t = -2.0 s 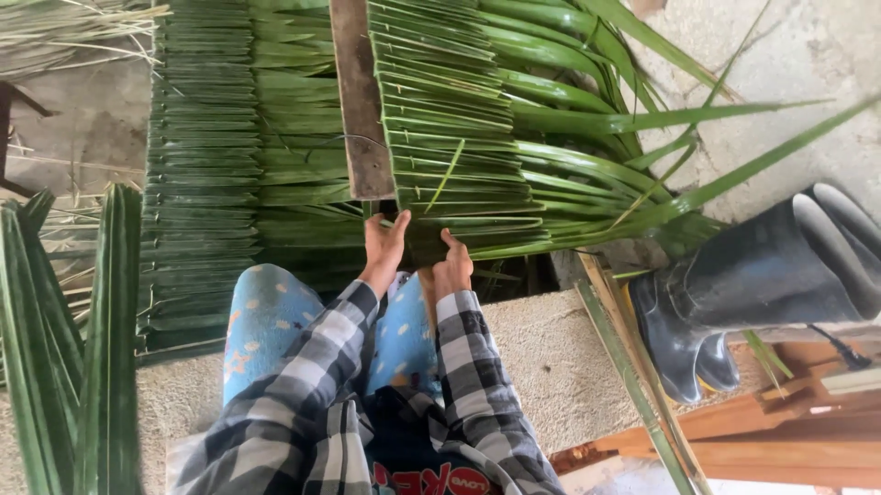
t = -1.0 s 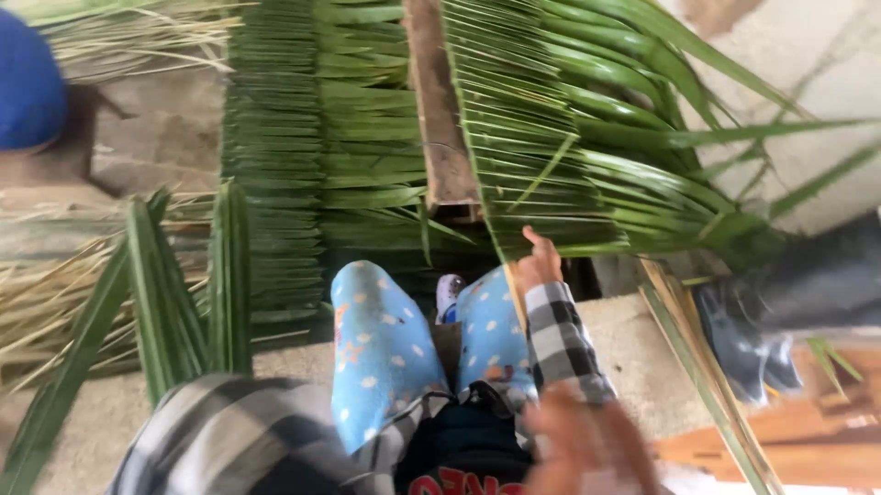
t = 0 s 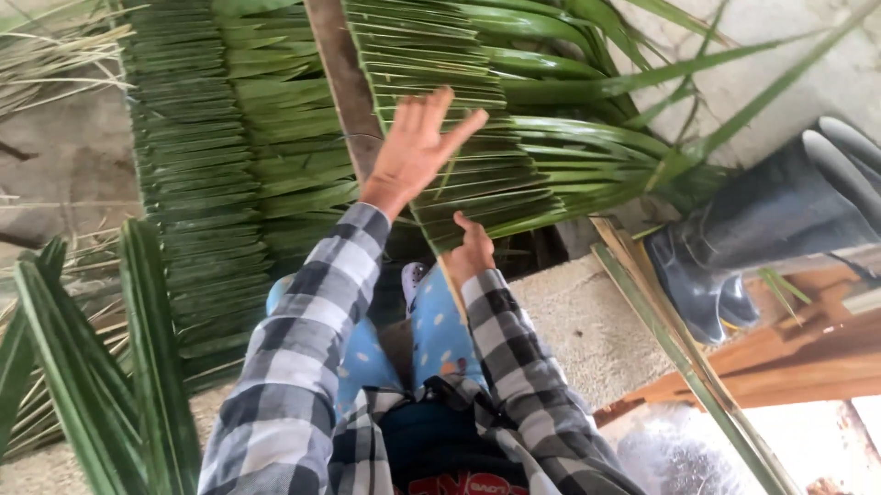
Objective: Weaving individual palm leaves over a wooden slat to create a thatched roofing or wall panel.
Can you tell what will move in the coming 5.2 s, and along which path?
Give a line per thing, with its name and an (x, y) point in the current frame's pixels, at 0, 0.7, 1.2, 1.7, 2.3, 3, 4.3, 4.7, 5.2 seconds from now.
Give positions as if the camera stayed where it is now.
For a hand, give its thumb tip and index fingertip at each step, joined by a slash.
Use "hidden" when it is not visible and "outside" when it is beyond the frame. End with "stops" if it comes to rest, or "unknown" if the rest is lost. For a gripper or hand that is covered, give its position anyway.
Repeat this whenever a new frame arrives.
thin green stitching strip: (447, 175) (448, 192) (456, 200) (451, 197) (440, 200) (437, 240) (427, 246) stops
left hand: (435, 122)/(483, 106) (432, 197)/(423, 193) (435, 205)/(430, 201) (438, 211)/(432, 213) (418, 235)/(418, 230) (402, 241)/(417, 238) (435, 250)/(436, 256) stops
right hand: (461, 219)/(454, 220) (451, 201)/(460, 223) (448, 201)/(457, 222) (447, 203)/(453, 219) (455, 194)/(466, 225) (455, 198)/(471, 233) (456, 218)/(475, 247) (452, 212)/(472, 238) (455, 222)/(469, 240)

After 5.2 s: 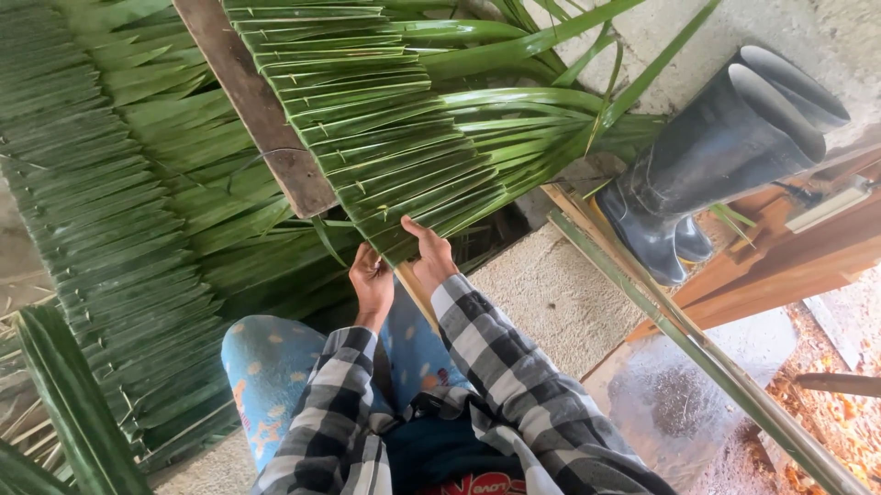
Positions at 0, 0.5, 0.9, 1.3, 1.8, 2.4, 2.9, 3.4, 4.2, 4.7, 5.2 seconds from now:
woven palm leaf panel on a wooden slat: (365, 107) (372, 105) (370, 95) (370, 105) (368, 114) (368, 115) (382, 116) (383, 121) (391, 124) (392, 112) (370, 81)
thin green stitching strip: (379, 258) (386, 225) (398, 214) (399, 245) (393, 253) (406, 227) stops
left hand: (386, 252)/(394, 253) (395, 237)/(392, 239) (399, 212)/(400, 215) (411, 251)/(419, 251) (415, 265)/(424, 265) (276, 253)/(257, 221) (320, 283)/(326, 287) (318, 289)/(325, 292) (318, 287)/(323, 289) (334, 279)/(337, 283) (234, 318)/(240, 298)
right hand: (404, 219)/(423, 232) (400, 211)/(412, 226) (398, 214)/(406, 226) (392, 214)/(400, 222) (384, 213)/(393, 226) (407, 208)/(392, 219) (441, 224)/(406, 238) (444, 214)/(441, 226) (453, 214)/(439, 229) (464, 235)/(440, 245) (459, 235)/(442, 230)

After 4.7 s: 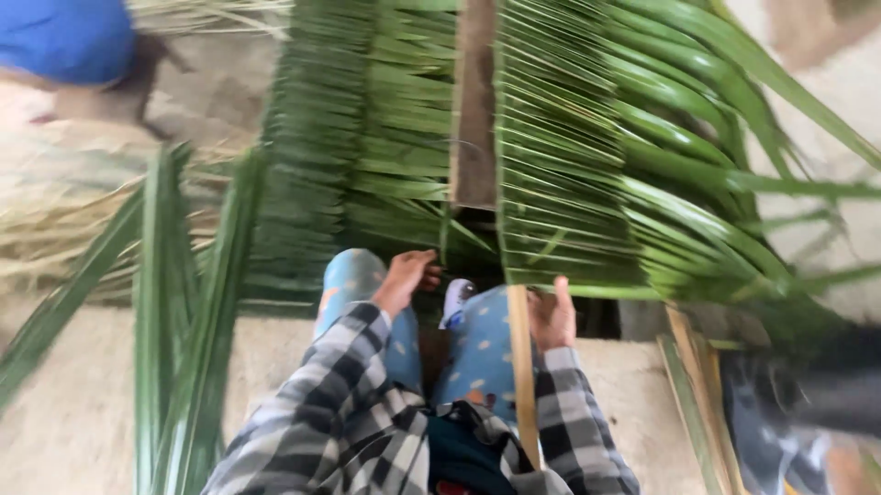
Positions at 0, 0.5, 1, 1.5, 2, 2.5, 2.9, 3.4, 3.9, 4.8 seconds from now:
woven palm leaf panel on a wooden slat: (567, 144) (570, 109) (551, 153) stops
left hand: (435, 252)/(433, 257) (356, 230)/(367, 219) (145, 290)/(146, 286) (212, 263)/(212, 257) (225, 268)/(226, 261) (232, 273)/(234, 265) (234, 273)/(236, 267) (242, 275)/(247, 268) (250, 276)/(251, 271) (261, 282)/(261, 276)
right hand: (566, 279)/(537, 277) (566, 274)/(551, 263) (534, 284)/(524, 261) (539, 272)/(519, 264) (539, 259)/(509, 256) (541, 259)/(511, 253) (549, 263)/(528, 273) (524, 257)/(525, 260) (525, 257)/(525, 262) (547, 256)/(487, 259)

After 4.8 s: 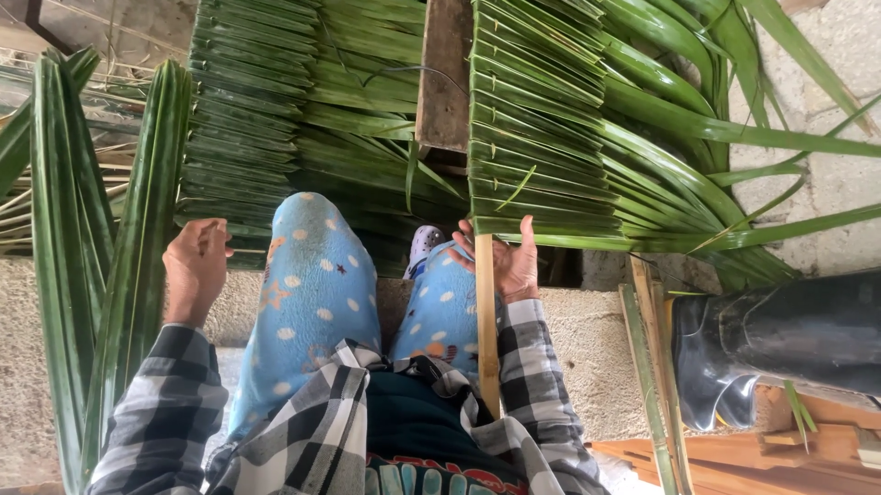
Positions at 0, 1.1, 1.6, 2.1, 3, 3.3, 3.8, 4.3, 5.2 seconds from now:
left hand: (221, 232)/(220, 226) (231, 226)/(236, 221) (222, 224)/(226, 219) (155, 217)/(156, 209) (404, 237)/(408, 241) (405, 237)/(409, 242) (403, 243)/(410, 243) (400, 246)/(407, 247) (421, 246)/(422, 248)
right hand: (534, 217)/(471, 218) (524, 228)/(506, 231) (522, 227)/(519, 236) (516, 224)/(519, 236) (529, 218)/(512, 224) (528, 221)/(512, 227) (530, 307)/(598, 286) (508, 328)/(579, 295) (535, 344)/(567, 300)

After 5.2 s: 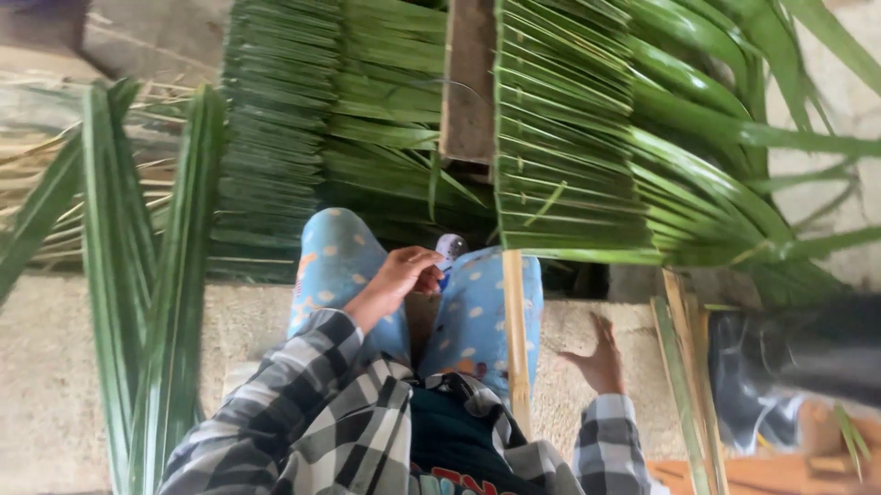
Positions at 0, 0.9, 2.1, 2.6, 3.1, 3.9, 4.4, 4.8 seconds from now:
single long green palm leaf: (110, 268) (110, 268) (110, 268) (95, 264) (101, 257) (72, 264) (71, 278) (71, 278)
bunch of long green palm leaves: (183, 275) (183, 275) (183, 275) (183, 275) (183, 275) (183, 275) (173, 248) (170, 248)
left hand: (440, 257)/(442, 259) (434, 263)/(440, 267) (116, 290)/(87, 294) (117, 279)/(69, 278) (124, 242)/(85, 253) (95, 225)/(38, 217) (208, 248)/(160, 236) (197, 241)/(159, 246)
right hand: (558, 356)/(591, 310) (449, 334)/(469, 340) (549, 279)/(550, 271) (543, 274)/(545, 265) stops

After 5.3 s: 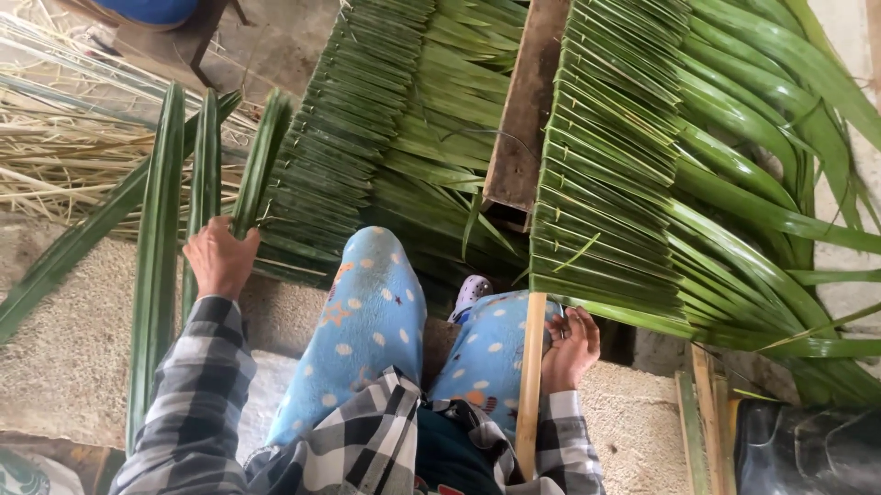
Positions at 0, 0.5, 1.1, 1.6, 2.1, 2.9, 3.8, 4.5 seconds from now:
single long green palm leaf: (156, 261) (156, 261) (156, 261) (163, 263) (200, 258) (216, 261) (321, 314) (399, 352)
bunch of long green palm leaves: (241, 241) (251, 239) (265, 260) (258, 279) stops
left hand: (254, 232)/(232, 223) (224, 232)/(212, 228) (268, 256)/(248, 239) (200, 243)/(177, 244) (212, 226)/(189, 217) (254, 253)/(217, 241) (369, 326)/(374, 311) (255, 226)/(220, 244)
right hand: (574, 315)/(579, 310) (572, 312)/(577, 304) (574, 312)/(580, 307) (581, 318)/(588, 314) (584, 327)/(590, 316) (583, 325)/(590, 316) (465, 336)/(446, 305) (489, 339)/(477, 318)

